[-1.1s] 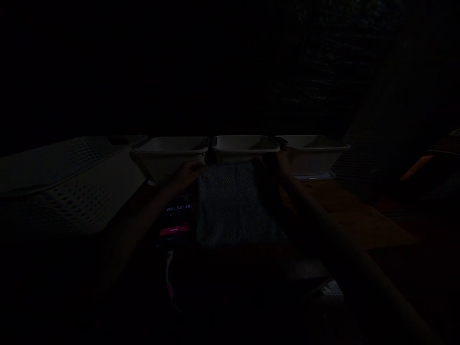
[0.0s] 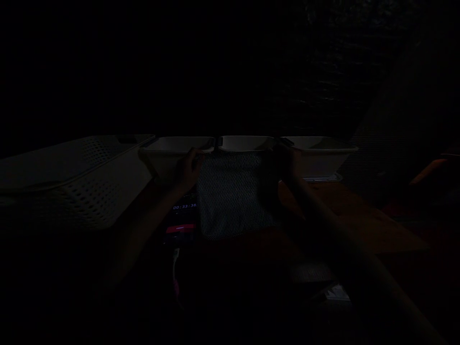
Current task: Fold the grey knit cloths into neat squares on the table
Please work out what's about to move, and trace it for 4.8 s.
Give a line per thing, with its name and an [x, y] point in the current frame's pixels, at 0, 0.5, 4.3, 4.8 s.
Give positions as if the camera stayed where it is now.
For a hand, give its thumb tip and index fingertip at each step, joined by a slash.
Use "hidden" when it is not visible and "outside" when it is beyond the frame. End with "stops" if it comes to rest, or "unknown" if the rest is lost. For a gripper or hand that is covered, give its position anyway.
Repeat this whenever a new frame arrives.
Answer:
grey knit cloth: [239, 192] [244, 194] [244, 205] [242, 197]
left hand: [204, 157]/[204, 155] [207, 163]/[208, 163] [211, 180]/[212, 177] [207, 167]/[206, 166]

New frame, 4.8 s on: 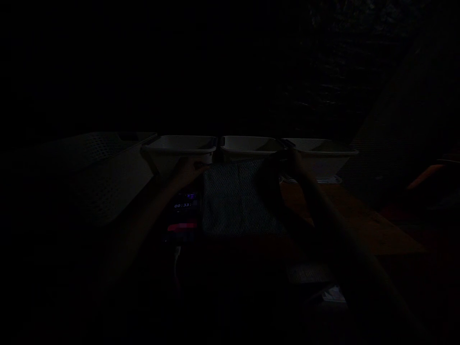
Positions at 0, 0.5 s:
grey knit cloth: [243, 197] [243, 186]

